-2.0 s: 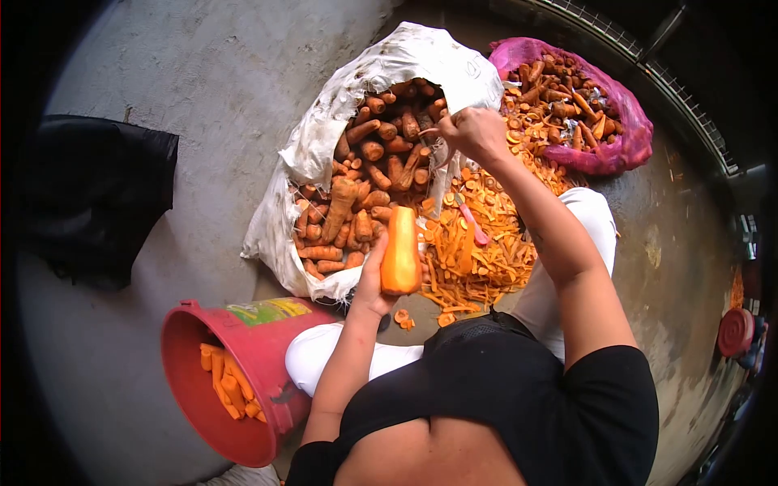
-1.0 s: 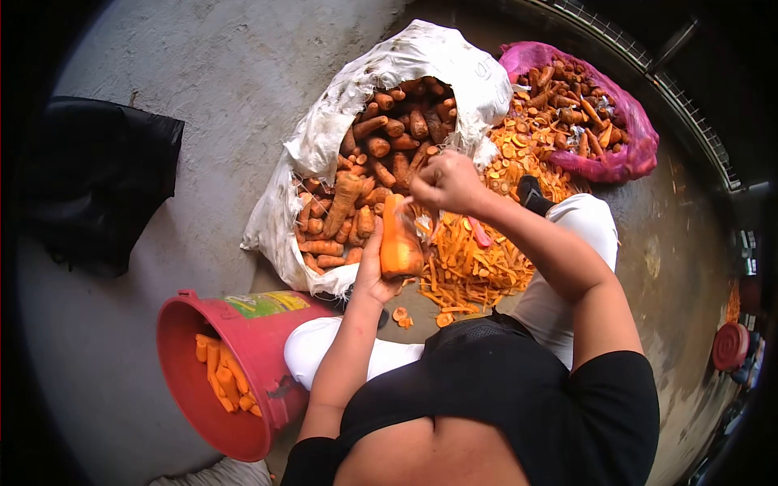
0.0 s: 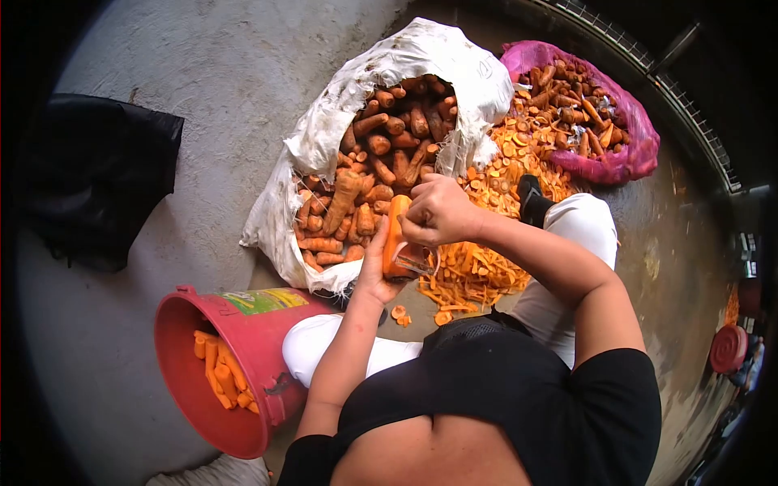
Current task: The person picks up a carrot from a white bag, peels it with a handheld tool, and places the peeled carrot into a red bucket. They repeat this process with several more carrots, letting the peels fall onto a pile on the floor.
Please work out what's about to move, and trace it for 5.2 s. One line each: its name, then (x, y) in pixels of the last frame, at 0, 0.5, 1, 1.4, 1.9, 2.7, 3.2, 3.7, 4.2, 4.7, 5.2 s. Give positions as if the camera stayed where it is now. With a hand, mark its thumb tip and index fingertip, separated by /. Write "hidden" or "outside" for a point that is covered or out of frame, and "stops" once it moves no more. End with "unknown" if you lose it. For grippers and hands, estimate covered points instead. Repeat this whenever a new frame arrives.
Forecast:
large peeled carrot: (396, 238) (399, 239) (397, 244) (397, 242) (401, 247) (405, 253) (403, 249) (405, 251) (413, 260) (403, 253) (405, 253)
pale Y-shaped peeler: (415, 254) (414, 191) (409, 239) (412, 206) (409, 203) (438, 147) (411, 260) (414, 209) (456, 143) (423, 261) (418, 268)
left hand: (382, 218)/(414, 222) (378, 220)/(410, 219) (380, 219)/(408, 222) (374, 219)/(406, 221) (383, 226)/(410, 226) (385, 232)/(420, 233) (388, 225)/(417, 228) (387, 226)/(423, 230) (394, 233)/(426, 241) (385, 228)/(412, 225) (390, 230)/(416, 234)
right hand: (408, 224)/(429, 226) (421, 160)/(429, 171) (406, 199)/(427, 208) (415, 174)/(424, 190) (415, 173)/(432, 187) (445, 124)/(462, 141) (406, 225)/(427, 231) (415, 178)/(431, 192) (468, 123)/(478, 137) (413, 223)/(432, 228) (411, 238)/(435, 239)

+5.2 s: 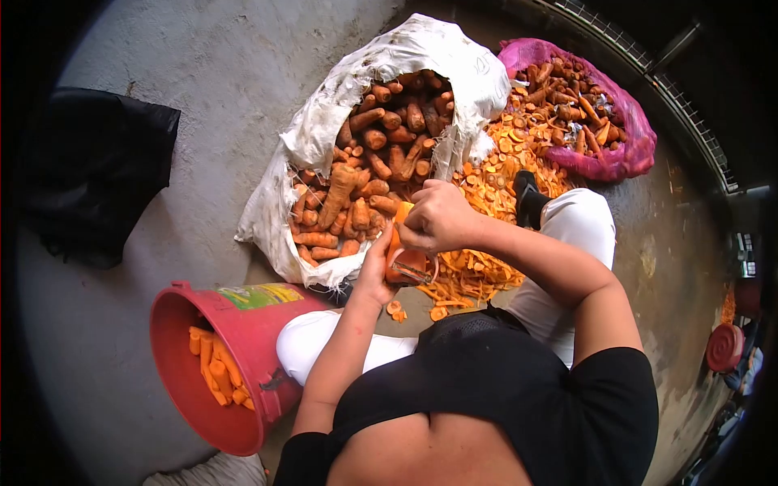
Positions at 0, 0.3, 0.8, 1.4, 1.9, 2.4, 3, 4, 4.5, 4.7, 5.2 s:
large peeled carrot: (401, 247) (398, 248) (400, 247) (398, 245) (397, 242) (397, 240) (389, 236) (372, 267) (364, 264) (367, 265) (367, 256)
pale Y-shaped peeler: (415, 261) (410, 265) (442, 140) (411, 225) (421, 176) (414, 259) (428, 156) (440, 166) (396, 261) (382, 268) (475, 145)
left hand: (386, 223)/(412, 227) (386, 222)/(409, 224) (383, 221)/(414, 227) (382, 219)/(410, 220) (375, 217)/(415, 218) (381, 212)/(409, 211) (366, 218)/(396, 218) (344, 254)/(370, 242) (335, 250)/(365, 237) (343, 247)/(369, 236) (347, 239)/(371, 232)
right hand: (408, 231)/(432, 231) (406, 236)/(427, 236) (455, 112)/(462, 139) (414, 188)/(437, 202) (431, 146)/(434, 164) (405, 225)/(432, 229) (438, 141)/(443, 162) (449, 155)/(458, 176) (385, 234)/(405, 247) (370, 238)/(387, 241) (474, 134)/(476, 138)

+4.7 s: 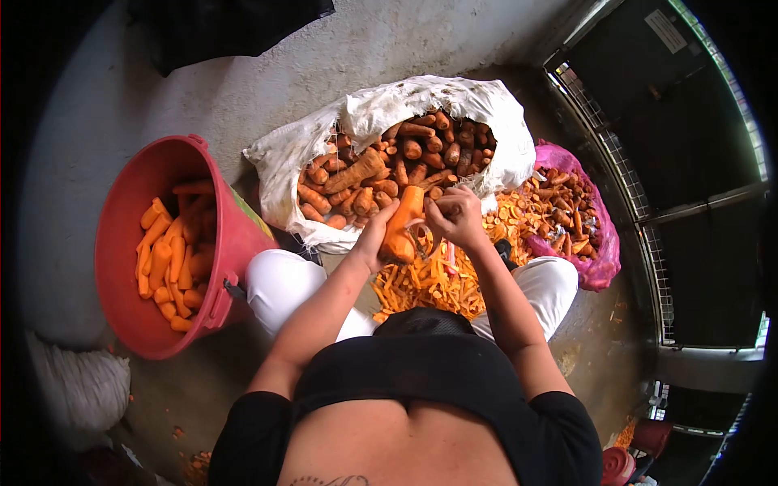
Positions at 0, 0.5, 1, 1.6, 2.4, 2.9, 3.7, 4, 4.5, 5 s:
large peeled carrot: (402, 225) (403, 219) (408, 211) (403, 212) (398, 215) (388, 202) (396, 166) (434, 166) (425, 179) (413, 180)
pale Y-shaped peeler: (419, 231) (490, 199) (444, 238) (419, 215) (446, 248) (453, 244) (436, 199) (465, 194) (472, 190) (455, 214)
pink-handled knife: (451, 254) (451, 254) (451, 254) (451, 249) (450, 243) (453, 248) (423, 217) (449, 203) (458, 184) (431, 200)
left hand: (394, 200)/(417, 204) (399, 196)/(413, 205) (398, 185)/(418, 195) (399, 188)/(415, 194) (393, 193)/(391, 197) (372, 172)/(381, 178) (365, 140)/(371, 146) (411, 158)/(417, 148) (437, 199)/(423, 175) (422, 197)/(405, 173)
right hand: (428, 203)/(435, 214) (496, 190)/(492, 194) (441, 235)/(452, 240) (421, 190)/(430, 198) (445, 251)/(459, 254) (452, 251)/(457, 253) (428, 192)/(428, 195) (460, 183)/(453, 186) (458, 188)/(458, 193) (447, 213)/(445, 203)

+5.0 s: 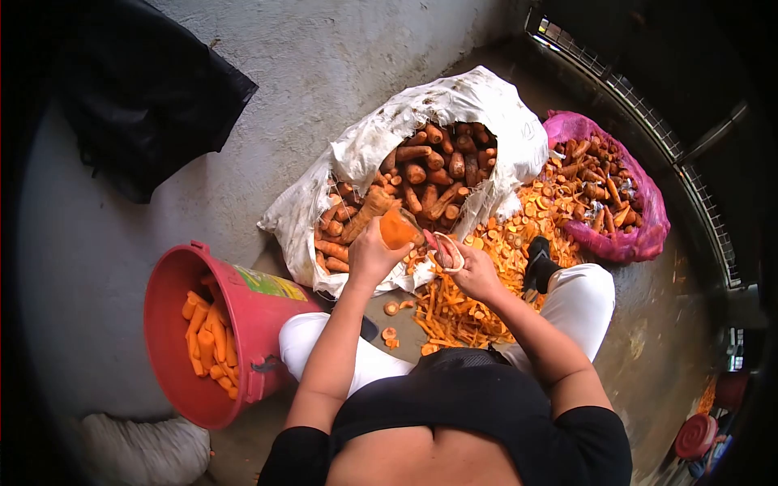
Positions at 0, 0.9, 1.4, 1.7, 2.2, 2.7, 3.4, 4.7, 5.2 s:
large peeled carrot: (396, 228) (397, 234) (398, 232) (401, 232) (401, 237) (403, 239) (418, 249) (430, 250) (424, 243)
pale Y-shaped peeler: (447, 253) (440, 265) (437, 264) (439, 261) (440, 260) (444, 259) (457, 265) (510, 258) (464, 292)
pink-handled knife: (428, 237) (420, 253) (418, 254) (422, 249) (421, 248) (429, 248) (439, 254) (501, 254) (445, 266)
left hand: (410, 243)/(387, 223) (397, 250)/(380, 233) (389, 249)/(379, 234) (388, 250)/(382, 233) (398, 255)/(384, 236) (408, 252)/(392, 230) (429, 271)/(426, 257) (441, 277)/(437, 245) (435, 257)/(424, 228)
right hand: (436, 256)/(435, 243) (429, 269)/(425, 258) (429, 267)/(428, 264) (430, 263)/(431, 261) (430, 264)/(432, 265) (436, 262)/(437, 261) (450, 273)/(450, 268) (503, 257)/(491, 260) (455, 287)/(457, 275)

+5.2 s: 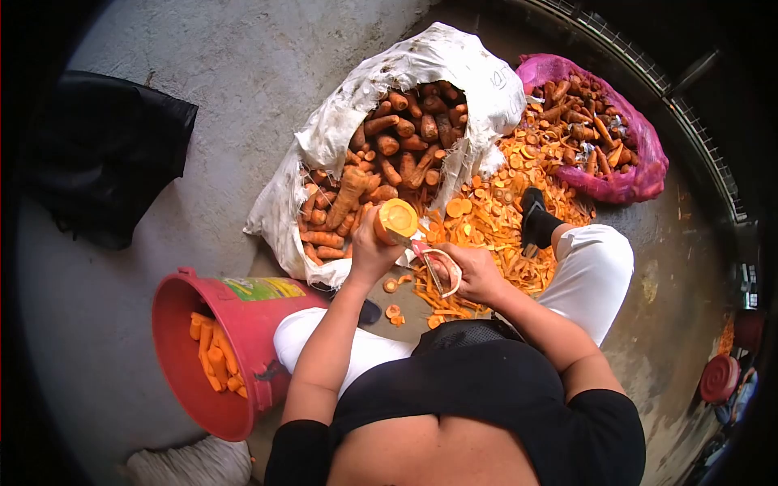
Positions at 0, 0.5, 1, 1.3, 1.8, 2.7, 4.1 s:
large peeled carrot: (394, 224) (396, 228) (400, 239) (398, 243) (400, 250) (392, 228) (380, 231)
pale Y-shaped peeler: (441, 271) (446, 262) (481, 244) (454, 270) (493, 211) (449, 220) (426, 267)
pink-handled knife: (416, 247) (420, 243) (458, 231) (420, 257) (474, 193) (432, 229) (401, 249)
left hand: (408, 236)/(390, 207) (409, 249)/(401, 219) (412, 267)/(408, 231) (411, 273)/(412, 239) (409, 281)/(409, 246) (401, 244)/(378, 218) (395, 240)/(366, 221)
right hand: (430, 268)/(432, 254) (437, 261)/(437, 246) (467, 241)/(463, 232) (441, 272)/(435, 257) (479, 205)/(474, 193) (433, 219)/(423, 227) (415, 268)/(413, 256)

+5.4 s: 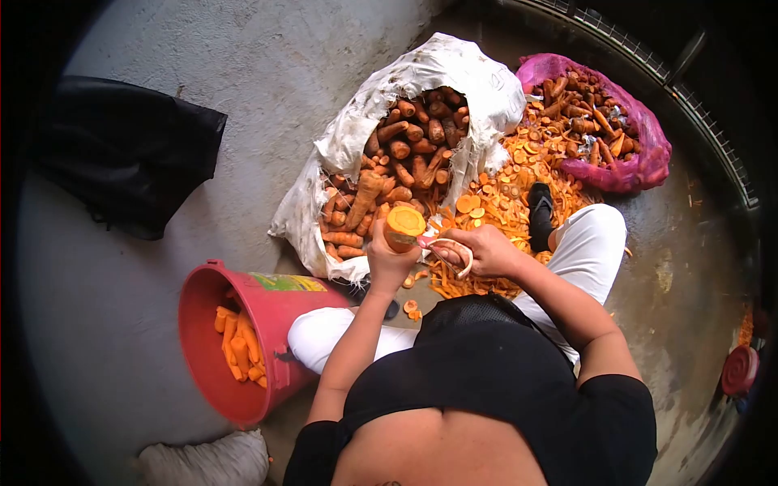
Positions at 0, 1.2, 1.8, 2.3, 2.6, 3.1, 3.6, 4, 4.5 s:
large peeled carrot: (402, 228) (405, 231) (407, 233) (411, 239) (419, 257) (419, 242) (420, 256) (410, 240) (398, 237)
pale Y-shaped peeler: (452, 255) (454, 250) (458, 245) (465, 247) (468, 223) (492, 232) (474, 270) (491, 219) (471, 221)
pink-handled knife: (423, 242) (428, 238) (431, 234) (439, 239) (448, 222) (467, 219) (437, 263) (469, 207) (454, 214)
left hand: (421, 239)/(399, 223) (421, 242)/(395, 225) (418, 246)/(398, 233) (425, 260)/(421, 236) (425, 286)/(433, 264) (434, 265)/(425, 234) (430, 285)/(435, 260) (425, 258)/(420, 225) (408, 233)/(410, 222)
right hand: (441, 256)/(440, 245) (450, 258)/(446, 238) (455, 252)/(453, 242) (463, 251)/(453, 240) (469, 229)/(467, 223) (482, 231)/(474, 226) (464, 275)/(463, 262) (478, 221)/(466, 215) (461, 227)/(449, 213)

